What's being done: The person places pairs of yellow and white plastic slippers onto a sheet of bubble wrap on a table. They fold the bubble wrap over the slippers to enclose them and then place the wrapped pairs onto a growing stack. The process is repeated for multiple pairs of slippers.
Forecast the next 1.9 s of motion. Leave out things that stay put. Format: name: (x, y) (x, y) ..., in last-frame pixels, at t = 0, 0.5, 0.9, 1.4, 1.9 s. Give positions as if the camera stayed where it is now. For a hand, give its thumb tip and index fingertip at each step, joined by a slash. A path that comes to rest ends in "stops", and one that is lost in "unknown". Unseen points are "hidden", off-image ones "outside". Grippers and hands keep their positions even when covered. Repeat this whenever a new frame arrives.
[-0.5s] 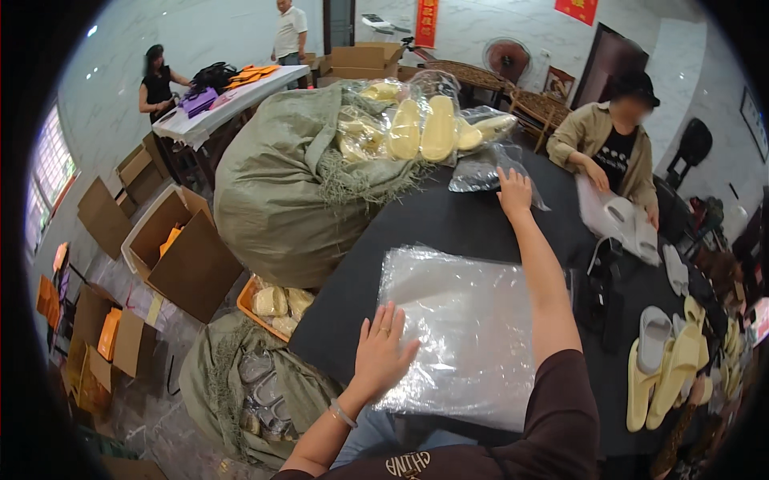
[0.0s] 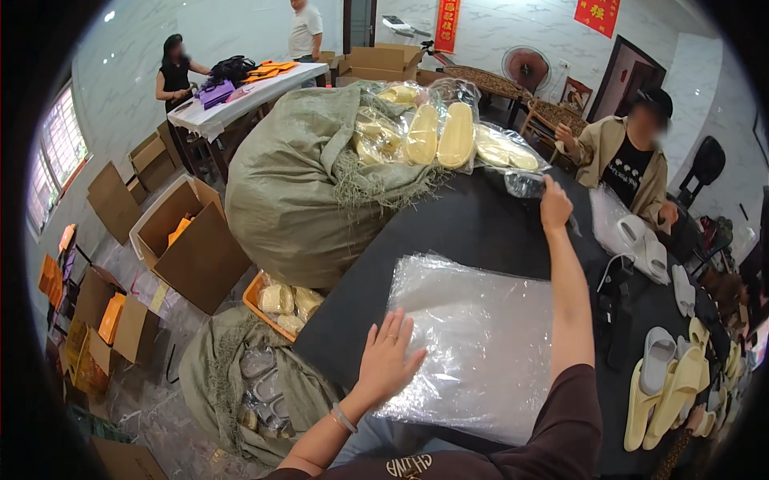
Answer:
black slippers in clear plastic bag: (529, 186) (568, 175) (566, 294) (475, 357) (478, 359)
right hand: (549, 189)/(546, 178) (608, 233)/(595, 226) (567, 374)/(552, 358) outside/(390, 474) (565, 339)/(571, 329)

